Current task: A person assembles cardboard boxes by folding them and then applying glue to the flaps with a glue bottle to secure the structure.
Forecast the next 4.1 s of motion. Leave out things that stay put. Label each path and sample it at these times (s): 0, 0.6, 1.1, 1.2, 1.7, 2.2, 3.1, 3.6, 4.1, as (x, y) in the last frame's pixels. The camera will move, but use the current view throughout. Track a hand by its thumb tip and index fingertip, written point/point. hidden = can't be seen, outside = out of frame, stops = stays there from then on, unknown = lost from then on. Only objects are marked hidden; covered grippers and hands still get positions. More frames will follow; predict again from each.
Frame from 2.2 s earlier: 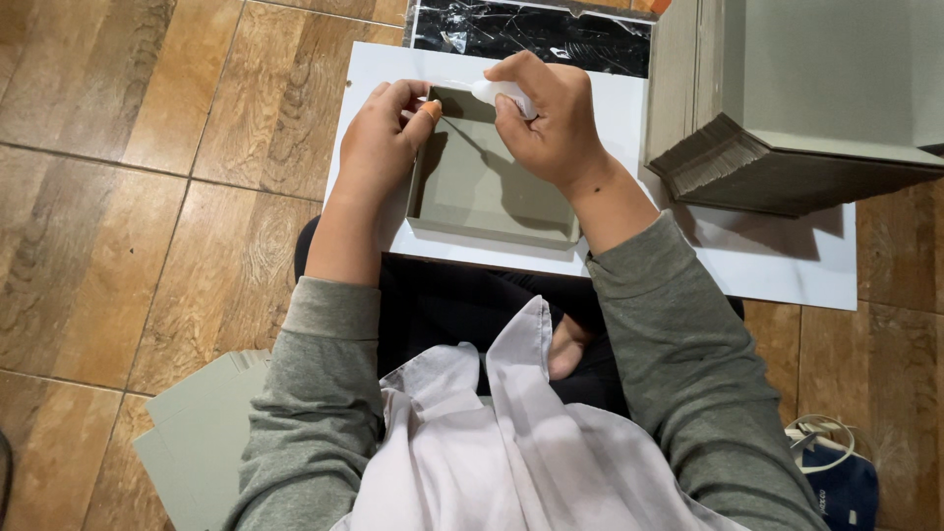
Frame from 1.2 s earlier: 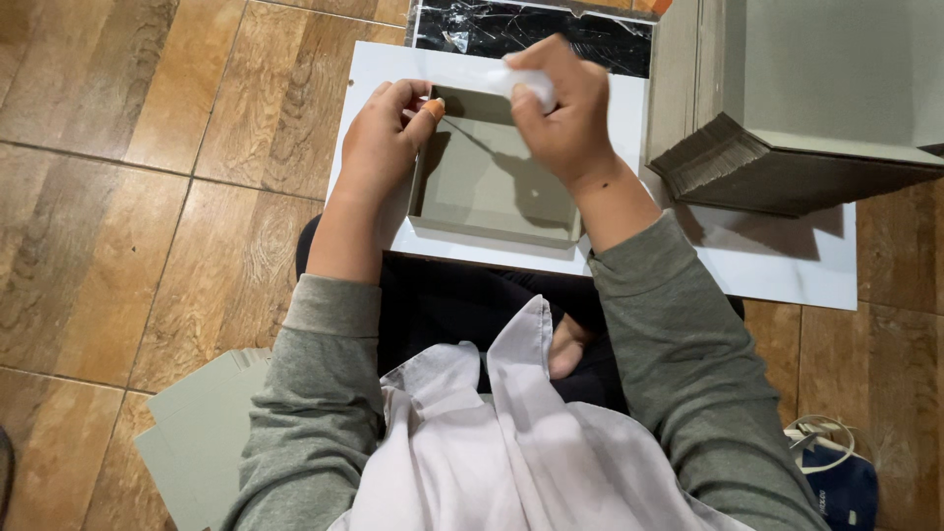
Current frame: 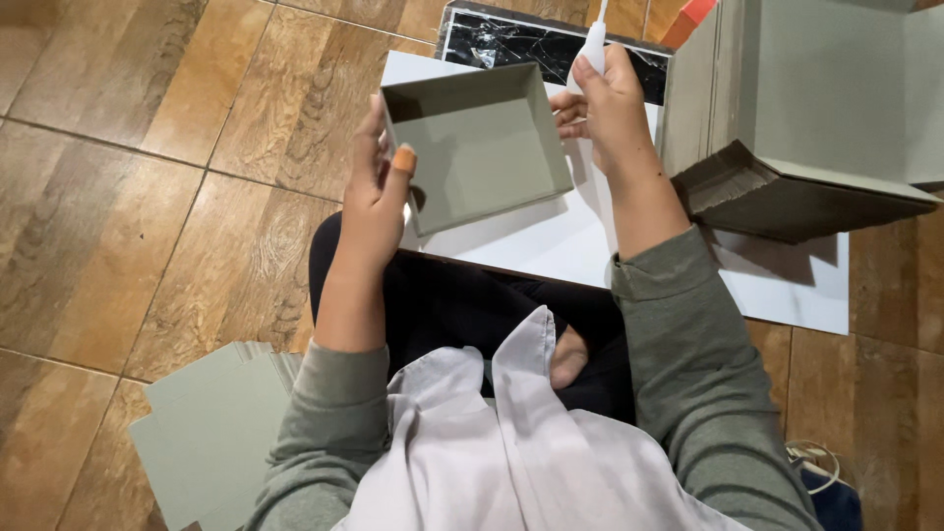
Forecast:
grey-green cardboard box: (475, 148) (129, 180) (220, 254) (220, 255) (210, 259) (237, 259) stops
grey-green cardboard box: (833, 86) hidden hidden hidden hidden hidden (903, 90) (527, 159) (508, 185)
white glue bottle with long nozzle: (588, 59) (617, 68) (604, 105) (601, 103) (579, 84) (640, 81) (889, 62) (588, 157) (617, 153)
left hand: (408, 154)/(382, 106) (131, 239)/(39, 210) (264, 258)/(251, 226) (268, 264)/(260, 235) (258, 281)/(255, 239) (298, 231)/(269, 201) (521, 210)/(527, 186) (446, 175)/(457, 107) (462, 172)/(426, 115)
right hand: (577, 61)/(583, 76) (605, 77)/(602, 84) (598, 94)/(569, 116) (591, 90)/(563, 113) (575, 73)/(541, 106) (594, 100)/(610, 83) (800, 108)/(835, 97) (585, 173)/(581, 156) (578, 164)/(598, 151)

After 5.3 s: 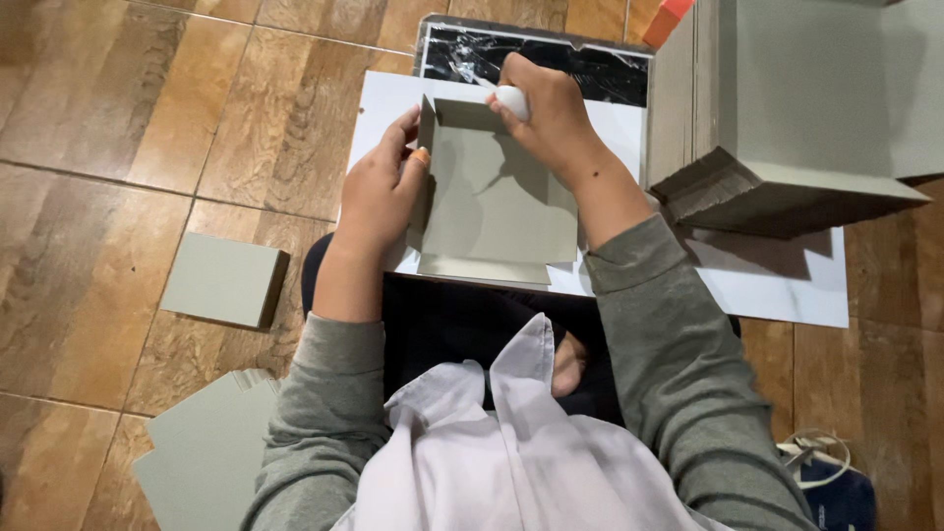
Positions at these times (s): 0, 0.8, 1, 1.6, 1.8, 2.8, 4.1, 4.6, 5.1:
white glue bottle with long nozzle: (510, 102) (507, 91) (508, 91) (506, 92) (507, 93) (545, 54) (508, 106) (501, 112) (496, 116)
left hand: (418, 156)/(418, 111) (423, 158)/(428, 108) (425, 157)/(427, 107) (426, 155)/(430, 105) (427, 143)/(436, 104) (427, 121)/(418, 111) stops
right hand: (490, 98)/(511, 94) (490, 93)/(508, 92) (492, 94)/(508, 91) (491, 95)/(508, 93) (493, 95)/(507, 94) (535, 81)/(554, 54) (506, 112)/(499, 99) (502, 117)/(495, 106) (497, 122)/(491, 109)

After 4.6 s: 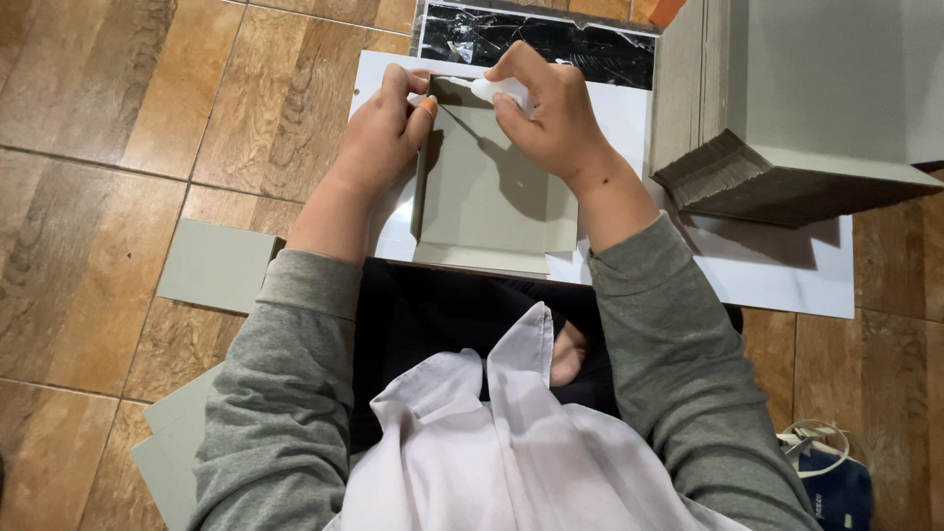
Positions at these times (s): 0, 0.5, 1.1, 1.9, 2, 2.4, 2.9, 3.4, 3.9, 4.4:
grey-green cardboard box: (499, 177) (498, 176) (501, 165) (508, 152) stops
white glue bottle with long nozzle: (503, 91) (498, 96) (532, 43) (502, 96) (506, 74) (537, 45) (532, 48) (526, 52) (514, 64) (506, 63)
left hand: (428, 103)/(416, 94) (429, 103)/(417, 94) (416, 104)/(407, 96) (420, 193)/(396, 169) (417, 191)/(399, 160) (439, 99)/(442, 69) (433, 92)/(446, 68) stops
right hand: (504, 97)/(496, 85) (498, 103)/(492, 89) (510, 67)/(520, 42) (484, 116)/(506, 117) (481, 107)/(507, 98) (514, 57)/(535, 58) (509, 60)/(537, 66) (500, 67)/(535, 66) (496, 74)/(523, 69) (490, 77)/(519, 72)

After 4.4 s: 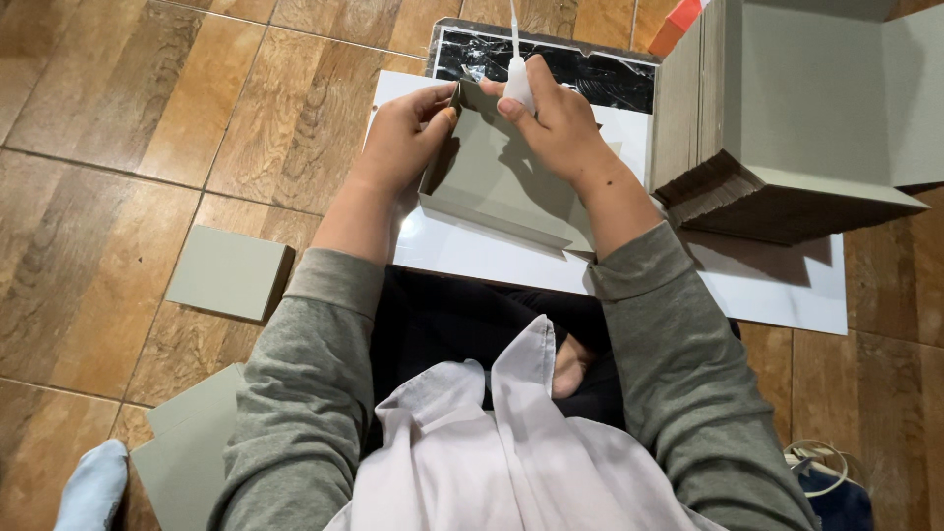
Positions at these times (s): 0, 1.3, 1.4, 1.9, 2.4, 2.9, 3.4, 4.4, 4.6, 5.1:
white glue bottle with long nozzle: (518, 86) (517, 88) (516, 88) (516, 87) (522, 80) (560, 76) (537, 100) (518, 111) (519, 107) (569, 54)
right hand: (502, 98)/(529, 95) (493, 101)/(518, 93) (491, 102)/(518, 93) (502, 101)/(523, 94) (497, 97)/(520, 89) (550, 75)/(555, 47) (531, 106)/(526, 94) (511, 116)/(513, 103) (513, 115)/(515, 104) (562, 64)/(565, 45)

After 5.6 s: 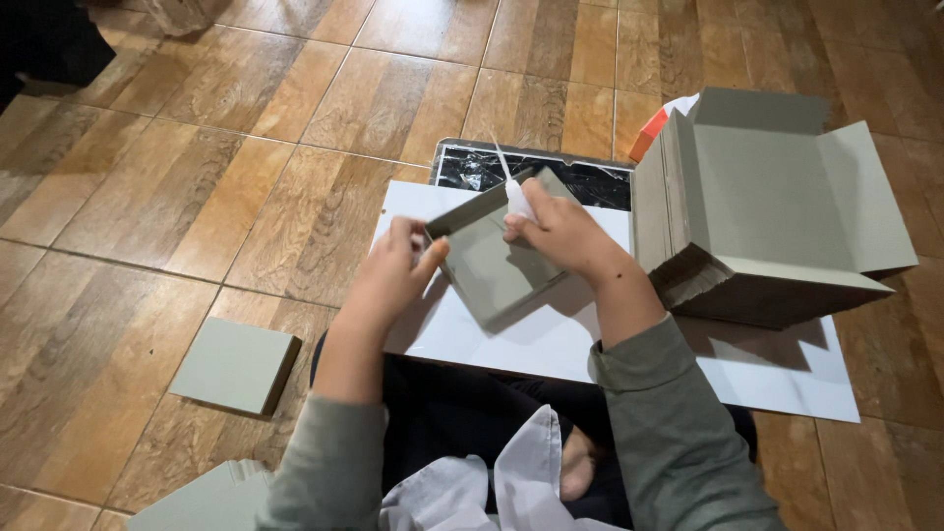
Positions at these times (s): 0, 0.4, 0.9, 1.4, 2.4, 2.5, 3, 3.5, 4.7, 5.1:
grey-green cardboard box: (504, 251) (509, 242) (502, 251) (492, 262) stops
white glue bottle with long nozzle: (519, 202) (499, 224) (534, 167) (516, 179) (510, 189) (510, 188) (509, 189) (509, 190) (509, 205) (506, 206)
left hand: (440, 245)/(420, 233) (440, 311)/(436, 300) (441, 256)/(432, 238) (456, 209)/(453, 190) (450, 210)/(453, 185) (450, 210)/(453, 185) (449, 210)/(453, 184) (450, 211)/(450, 170) stops
right hand: (505, 221)/(521, 210) (490, 244)/(504, 233) (514, 187)/(519, 176) (498, 190)/(514, 185) (492, 198)/(506, 193) (493, 198)/(506, 193) (489, 199)/(505, 194) (490, 199)/(504, 197) (508, 208)/(502, 200) (502, 210)/(499, 201)

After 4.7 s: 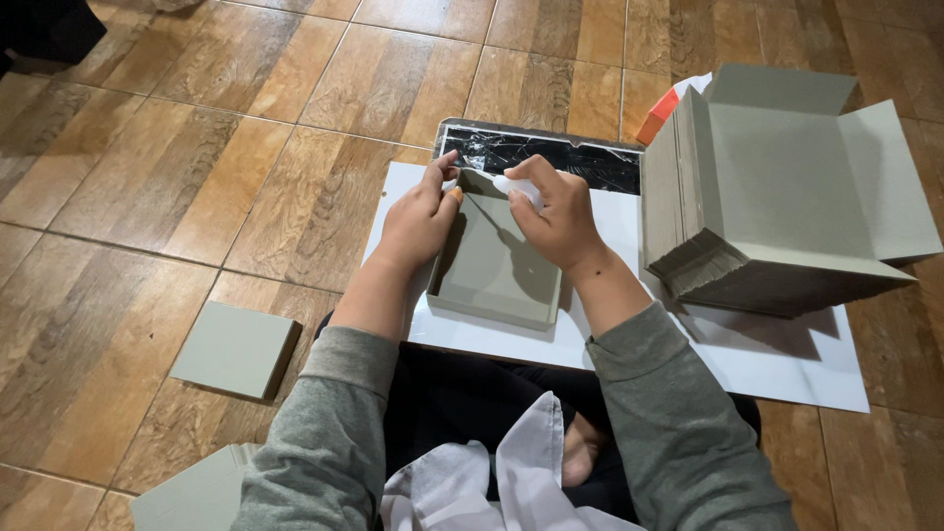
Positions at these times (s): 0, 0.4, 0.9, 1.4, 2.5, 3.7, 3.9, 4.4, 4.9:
white glue bottle with long nozzle: (518, 189) (514, 190) (516, 190) (555, 150) (514, 191) (508, 190) (515, 177) (507, 182) (508, 183)
left hand: (455, 193)/(453, 151) (456, 193)/(453, 152) (457, 192)/(454, 152) (454, 193)/(452, 154) (454, 193)/(452, 154) (425, 271)/(421, 258) (444, 202)/(440, 189) (462, 198)/(467, 182) (459, 199)/(466, 182)
right hand: (516, 192)/(510, 183) (510, 193)/(507, 184) (513, 192)/(509, 182) (552, 153)/(558, 137) (510, 195)/(508, 181) (486, 216)/(504, 201) (495, 190)/(510, 177) (495, 194)/(512, 189) (496, 197)/(512, 192)

